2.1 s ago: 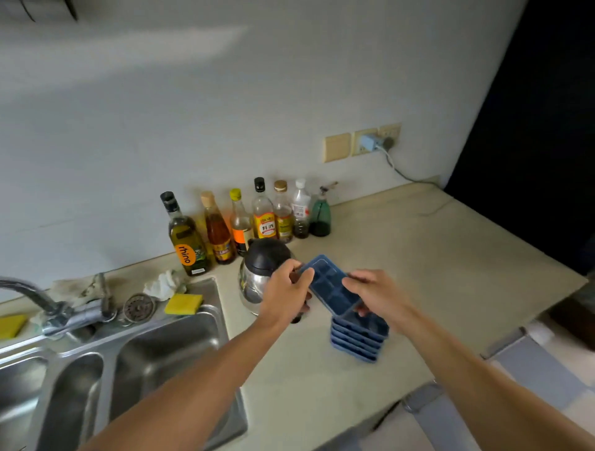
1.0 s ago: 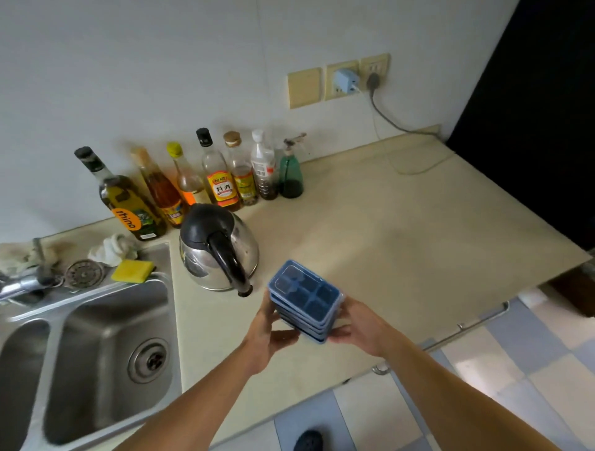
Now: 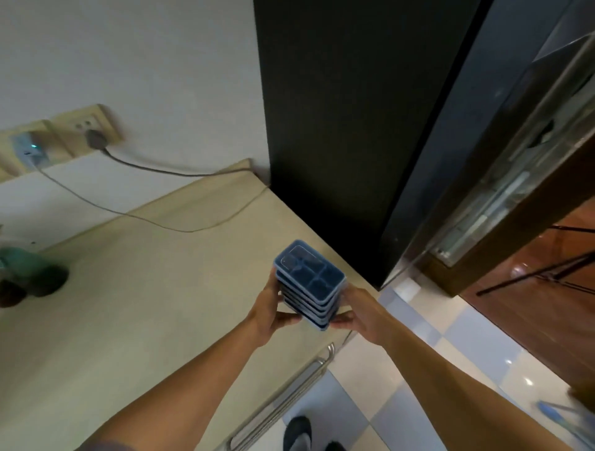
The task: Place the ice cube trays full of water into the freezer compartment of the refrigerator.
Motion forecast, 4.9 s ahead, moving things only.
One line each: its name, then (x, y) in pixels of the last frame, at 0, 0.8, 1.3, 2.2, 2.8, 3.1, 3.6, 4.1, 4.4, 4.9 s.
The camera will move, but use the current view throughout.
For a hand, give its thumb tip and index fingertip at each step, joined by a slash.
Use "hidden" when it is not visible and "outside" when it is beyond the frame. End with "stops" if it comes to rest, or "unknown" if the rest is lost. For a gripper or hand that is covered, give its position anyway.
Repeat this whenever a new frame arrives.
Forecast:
blue lidded ice cube tray: (310, 272) (323, 260) stops
blue lidded ice cube tray: (308, 287) (333, 280) stops
blue lidded ice cube tray: (307, 296) (333, 288) stops
blue lidded ice cube tray: (307, 303) (333, 295) stops
blue lidded ice cube tray: (308, 310) (332, 301) stops
blue lidded ice cube tray: (309, 316) (332, 308) stops
dark freezer door with white lining: (418, 256) (418, 256) (418, 256) (431, 328) (466, 358) (500, 375) (517, 317) (526, 299) (526, 311) (562, 383)
shallow white freezer drawer: hidden hidden hidden hidden hidden (396, 253) (396, 253) (389, 247) (405, 260) (396, 266)
left hand: (280, 263)/(301, 274) (319, 337)/(328, 350) (385, 312)/(373, 285) (377, 303)/(374, 288) (385, 305)/(376, 288) (428, 308)/(421, 293) (424, 270)/(414, 255) (409, 256)/(403, 246) (434, 280)/(431, 272) (439, 294)/(429, 281)
right hand: (334, 285)/(327, 292) (398, 312)/(408, 325) (388, 310)/(389, 281) (385, 317)/(388, 287) (414, 317)/(430, 314) (467, 297)/(485, 300) (480, 257)/(504, 238) (490, 247)/(513, 227) (490, 251)/(515, 230) (470, 270)/(482, 250)

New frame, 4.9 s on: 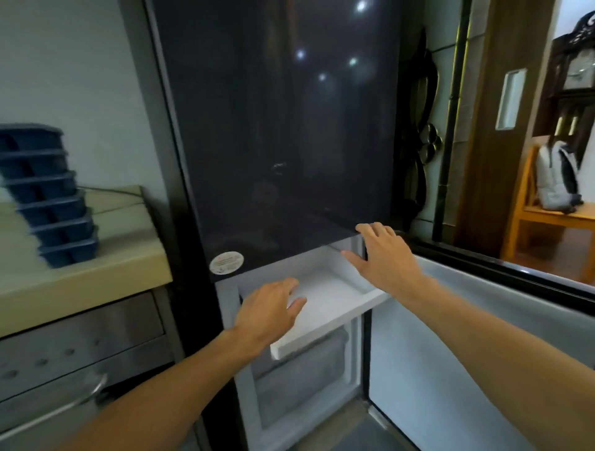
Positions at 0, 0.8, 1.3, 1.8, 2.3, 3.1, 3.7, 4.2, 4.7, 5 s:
blue lidded ice cube tray: (28, 139) (32, 143) (69, 130) (186, 182) (263, 235) (330, 279) (326, 271) stops
blue lidded ice cube tray: (33, 165) (33, 165) (33, 165) (38, 163) (166, 185) (304, 286) (312, 275) stops
left hand: (304, 295)/(296, 281) outside outside (13, 160)/(27, 169) (150, 197)/(163, 182) (304, 284)/(308, 287) (318, 284)/(317, 278) (312, 296)/(309, 281) (165, 286)/(170, 291) outside
right hand: (342, 251)/(358, 227) outside (22, 116)/(58, 141) (156, 175)/(167, 169) (255, 238)/(264, 231) (331, 271)/(345, 278) (335, 277)/(333, 273) (326, 277)/(330, 281) (157, 235)/(189, 258) outside/(34, 158)

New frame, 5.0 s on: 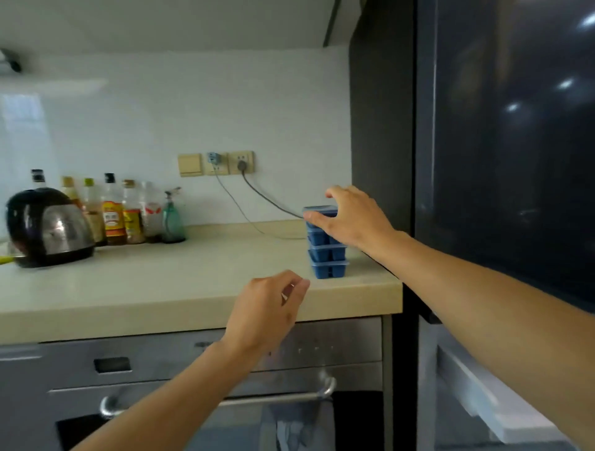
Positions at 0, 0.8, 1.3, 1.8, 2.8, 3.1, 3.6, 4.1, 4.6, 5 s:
blue lidded ice cube tray: (322, 217) (391, 217) (469, 254) (581, 358) (506, 348) (494, 339) stops
blue lidded ice cube tray: (324, 236) (329, 232) (363, 221) (521, 344) (470, 348) (473, 342) (467, 341) stops
blue lidded ice cube tray: (327, 253) (327, 253) (327, 253) (327, 253) (327, 253) (327, 253) (327, 253) (326, 247) (347, 246) (421, 276)
left hand: (306, 278)/(305, 292) (330, 233)/(332, 219) (357, 231)/(365, 236) (525, 359)/(525, 346) (480, 370)/(481, 370) (479, 364)/(478, 356) (470, 358)/(467, 365) (327, 317)/(308, 334) (324, 283)/(317, 265) (324, 274)/(341, 275)
right hand: (304, 212)/(325, 196) (393, 217)/(398, 214) (480, 261)/(481, 244) (587, 367)/(589, 352) (518, 362)/(513, 354) (529, 368)/(525, 364) (494, 340)/(522, 361) (316, 253)/(333, 232) (351, 249)/(361, 257) (440, 276)/(438, 278)

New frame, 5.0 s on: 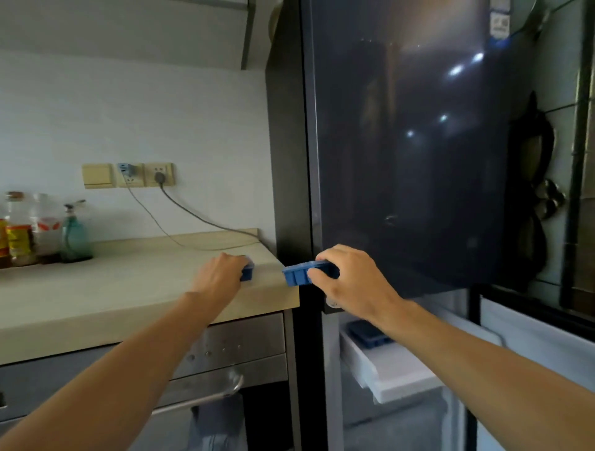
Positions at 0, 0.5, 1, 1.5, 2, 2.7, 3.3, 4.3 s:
blue lidded ice cube tray: (309, 272) (411, 320) (456, 341) (451, 340) (463, 337) (430, 320) hidden hidden
blue lidded ice cube tray: (241, 271) (360, 295) (412, 352) (434, 347) (439, 345) (412, 325) hidden hidden
dark freezer door with white lining: (539, 386) (539, 386) (539, 386) (539, 386) (539, 386) (539, 386) outside (444, 439)
shallow white freezer drawer: (409, 358) (409, 358) (409, 358) (409, 358) (409, 358) (397, 328) (385, 325) (385, 325)
left hand: (230, 278)/(245, 278) (361, 298)/(367, 286) (410, 348)/(412, 351) (446, 349)/(443, 351) (450, 358)/(454, 352) (368, 359)/(363, 349) (364, 341)/(361, 335) (286, 311)/(269, 276)
right hand: (313, 270)/(315, 272) (416, 313)/(440, 324) (456, 337)/(462, 342) (463, 345)/(465, 344) (473, 351)/(472, 348) (405, 356)/(411, 341) (551, 341)/(580, 316) (407, 366)/(421, 357)

